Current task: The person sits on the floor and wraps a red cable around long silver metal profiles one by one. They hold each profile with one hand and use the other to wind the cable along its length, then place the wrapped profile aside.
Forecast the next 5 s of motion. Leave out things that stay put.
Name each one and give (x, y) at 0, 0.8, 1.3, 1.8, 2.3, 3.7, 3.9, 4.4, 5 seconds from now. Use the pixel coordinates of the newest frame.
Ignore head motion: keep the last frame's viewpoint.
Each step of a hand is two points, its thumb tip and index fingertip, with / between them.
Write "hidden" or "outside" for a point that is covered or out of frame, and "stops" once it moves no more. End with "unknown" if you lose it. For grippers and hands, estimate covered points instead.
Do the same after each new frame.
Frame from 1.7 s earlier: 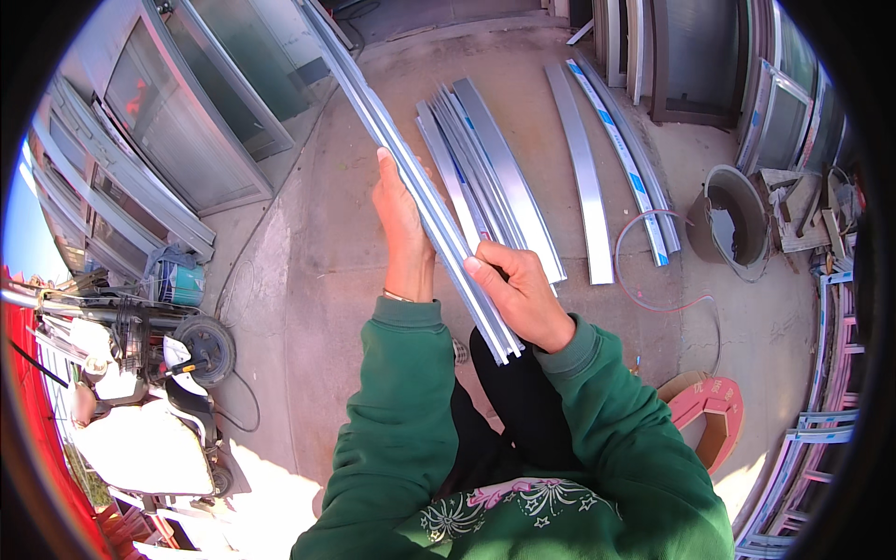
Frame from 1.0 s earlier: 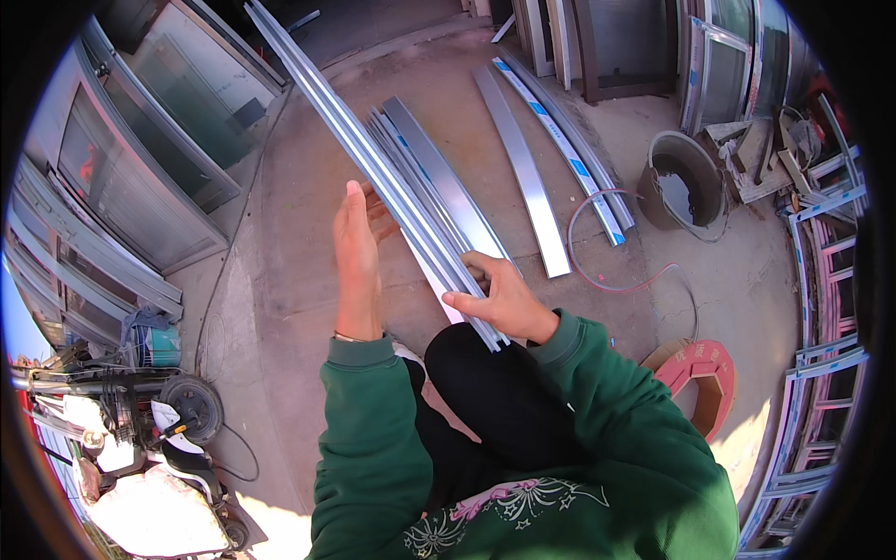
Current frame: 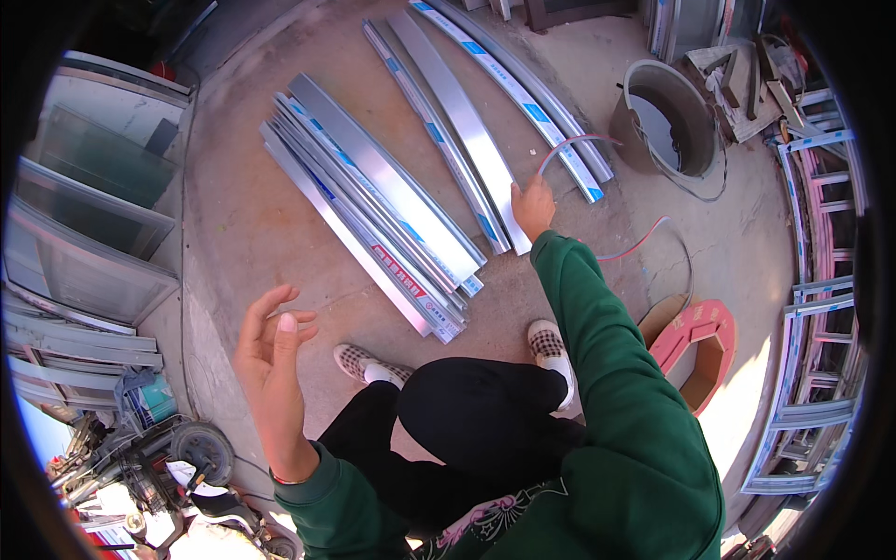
grooved silver metal profile: (438, 136) (438, 136) (430, 132) (448, 118) (467, 124) stops
silver metal profile with blue-white film: (521, 95) (521, 95) (521, 95) (521, 95) (507, 81) (302, 329) (319, 322) (275, 317) (254, 336)
red and gray flexible strip: (609, 258) (544, 180) (533, 228) (548, 236) (623, 217) (587, 332) (575, 318) (497, 411) (439, 445)
left hand: (287, 314)/(288, 289) (309, 305)/(308, 285) (320, 305)/(315, 281) (321, 310)/(318, 285) (337, 309)/(329, 284) (241, 262)/(295, 241) (219, 267)/(270, 244) (182, 299)/(205, 274) (180, 318)/(193, 301)
right hand: (511, 187)/(532, 185) (539, 163)/(558, 168) (461, 204)/(478, 195) (483, 202)/(502, 193) (569, 174)/(579, 168) (546, 377)/(498, 388) (551, 353)/(508, 366) (477, 449)/(444, 422) (429, 494)/(398, 469)

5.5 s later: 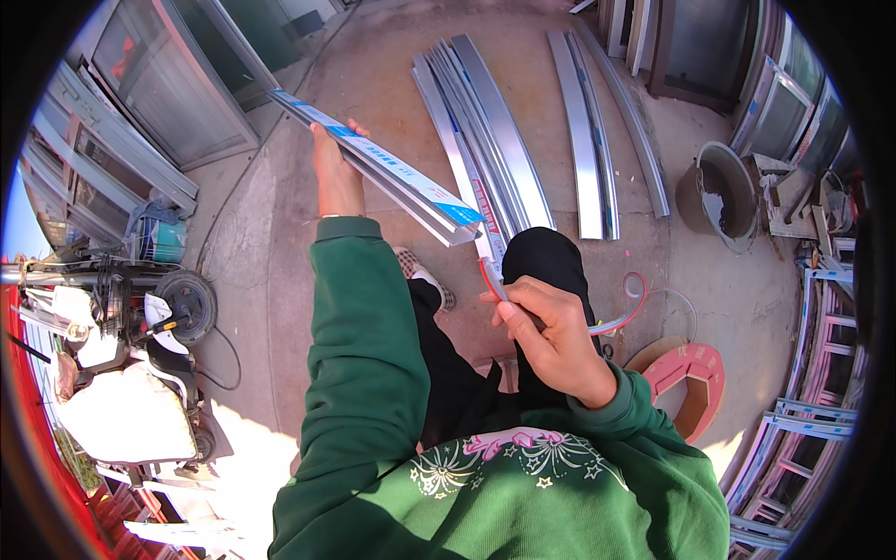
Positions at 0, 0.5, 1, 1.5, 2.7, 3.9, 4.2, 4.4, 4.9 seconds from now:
silver metal profile with blue-white film: (378, 164) (381, 162) (380, 157) (382, 157) (374, 122) stops
red and gray flexible strip: (501, 294) (520, 273) (515, 266) (516, 261) (539, 244) (558, 249) (581, 249) (550, 279) (545, 342)
left hand: (310, 126)/(333, 121) (306, 128)/(332, 122) (307, 126)/(334, 119) (309, 124)/(338, 118) (325, 92)/(341, 93) (317, 91)/(342, 92) (338, 101)/(348, 103) (331, 100)/(355, 101) (330, 95)/(359, 91)
right hand: (506, 305)/(491, 278) (529, 285)/(532, 271) (535, 274)/(515, 268) (534, 270)/(519, 267) (554, 253)/(543, 250) (562, 268)/(569, 261) (633, 340)/(635, 345) (608, 389)/(597, 401) (600, 469)/(590, 484)

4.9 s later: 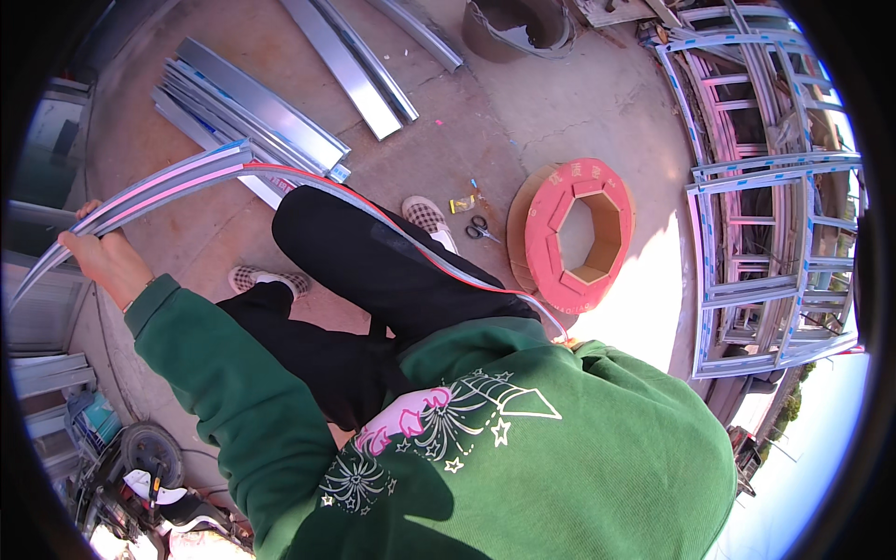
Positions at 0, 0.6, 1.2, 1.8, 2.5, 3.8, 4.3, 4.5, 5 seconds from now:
silver metal profile with blue-white film: (119, 210) (154, 178) (164, 158) (190, 149) (349, 113) (375, 127) stops
red and gray flexible strip: (420, 249) (601, 389) (549, 314) (565, 276) (575, 336) (400, 283) (346, 303) (387, 325) (356, 312)
left hand: (68, 230)/(84, 202) (96, 197)/(118, 170) (107, 190)/(129, 164) (138, 154)/(161, 140) (333, 94)/(355, 103) (424, 157)/(438, 165) stops
right hand: (554, 327)/(556, 343) (751, 106)/(735, 86) (555, 248)/(554, 245) (455, 168)/(451, 145) (517, 262)/(510, 269) (482, 215)/(470, 227) (482, 212)/(465, 226) (498, 233)/(481, 246) (481, 215)/(465, 229)

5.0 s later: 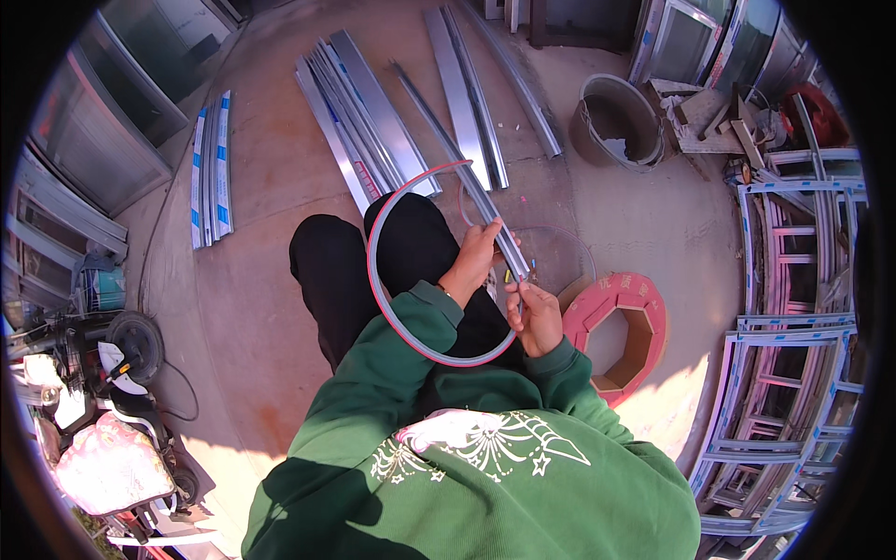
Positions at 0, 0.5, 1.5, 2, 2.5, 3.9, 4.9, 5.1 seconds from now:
silver metal profile with blue-white film: (465, 174) (464, 175) (459, 168) (459, 168) (461, 168) (489, 154) (286, 81) (286, 89)
red and gray flexible strip: (389, 315) (379, 308) (407, 328) (403, 324) (399, 316) (461, 270) (518, 167) (500, 149)
left hand: (497, 217)/(503, 230) (492, 218)/(502, 230) (490, 220)/(503, 233) (492, 219)/(505, 233) (493, 218)/(505, 232) (485, 143)/(487, 154) (298, 68)/(291, 67) (304, 76)/(295, 77)
right hand: (525, 281)/(508, 287) (524, 283)/(505, 290) (522, 290)/(505, 296) (519, 278)/(501, 287) (520, 273)/(502, 283) (574, 235)/(550, 256) (509, 315)/(506, 320) (509, 314)/(507, 318)

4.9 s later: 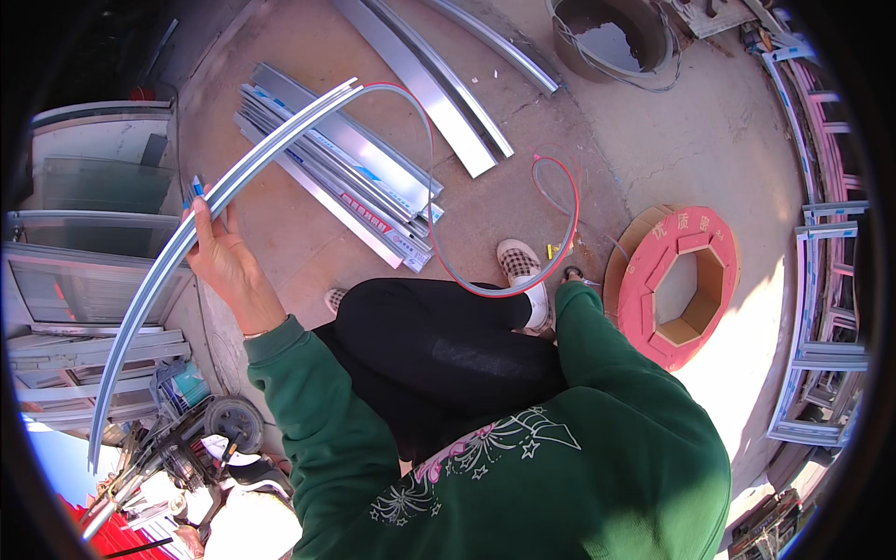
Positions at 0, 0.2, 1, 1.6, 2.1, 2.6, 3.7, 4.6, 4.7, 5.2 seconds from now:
silver metal profile with blue-white film: (196, 224) (202, 230) (205, 244) (208, 245) (208, 246) (163, 222) (305, 120) (162, 241) (160, 238) (180, 244)
red and gray flexible strip: (469, 288) (433, 263) (362, 213) (395, 210) (333, 255) (333, 255) (333, 255) (432, 156) (430, 155) (423, 157)
black-handled scissors: (575, 276) (572, 274) (457, 220) (397, 200) (420, 185) (510, 224) (522, 230) stops
left hand: (195, 205)/(190, 204) (207, 206)/(202, 208) (205, 228)/(202, 231) (206, 232)/(206, 231) (209, 229)/(206, 230) (201, 229)/(183, 234) (329, 182)/(304, 163) (147, 280)/(177, 182) (143, 283)/(175, 183) (145, 269)/(184, 206)
right hand: (568, 272)/(566, 278) (567, 274)/(566, 279) (461, 232)/(455, 226) (408, 178)/(405, 196) (424, 166)/(431, 190) (510, 200)/(515, 182) (305, 173)/(335, 142) (523, 191)/(518, 184) (522, 190)/(518, 185) (522, 176)/(522, 172)

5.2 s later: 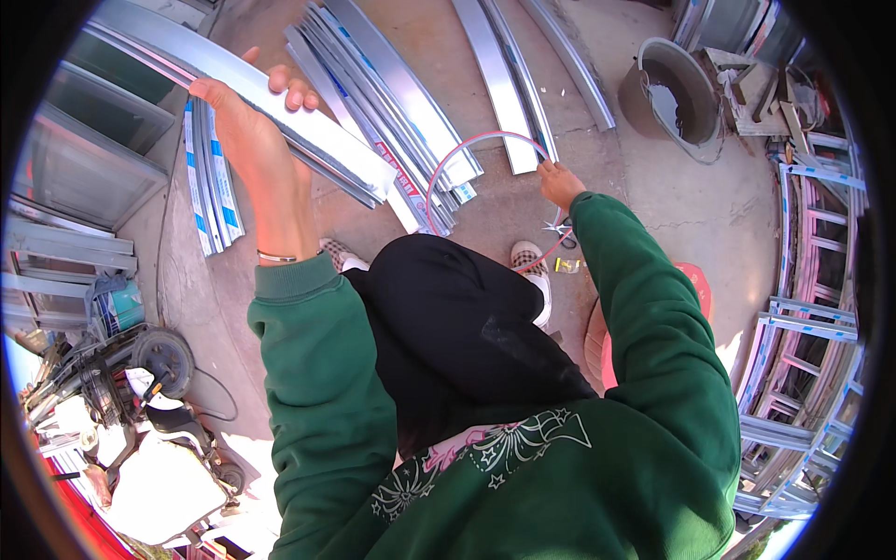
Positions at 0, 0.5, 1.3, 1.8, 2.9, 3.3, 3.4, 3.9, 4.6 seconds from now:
silver metal profile with blue-white film: (245, 91) (238, 117) (242, 136) (252, 141) (260, 135) (256, 133) (255, 131) (215, 123) (222, 97)
red and gray flexible strip: (476, 137) (492, 185) (436, 255) (340, 287) (358, 252) (366, 269) (352, 266) (397, 259) (383, 230)
left hand: (189, 95)/(267, 55) (197, 115)/(250, 83) (208, 138)/(239, 121) (216, 141)/(244, 125) (230, 130)/(250, 122) (222, 133)/(254, 119) (223, 132)/(258, 118) (195, 127)/(234, 114) (215, 94)/(242, 89)
right hand: (553, 189)/(553, 185) (502, 193)/(500, 191) (461, 255)/(447, 216) (404, 266)/(389, 229) (424, 230)/(408, 207) (414, 246)/(410, 233) (397, 241)/(398, 236) (428, 242)/(416, 239) (425, 215)/(409, 214)

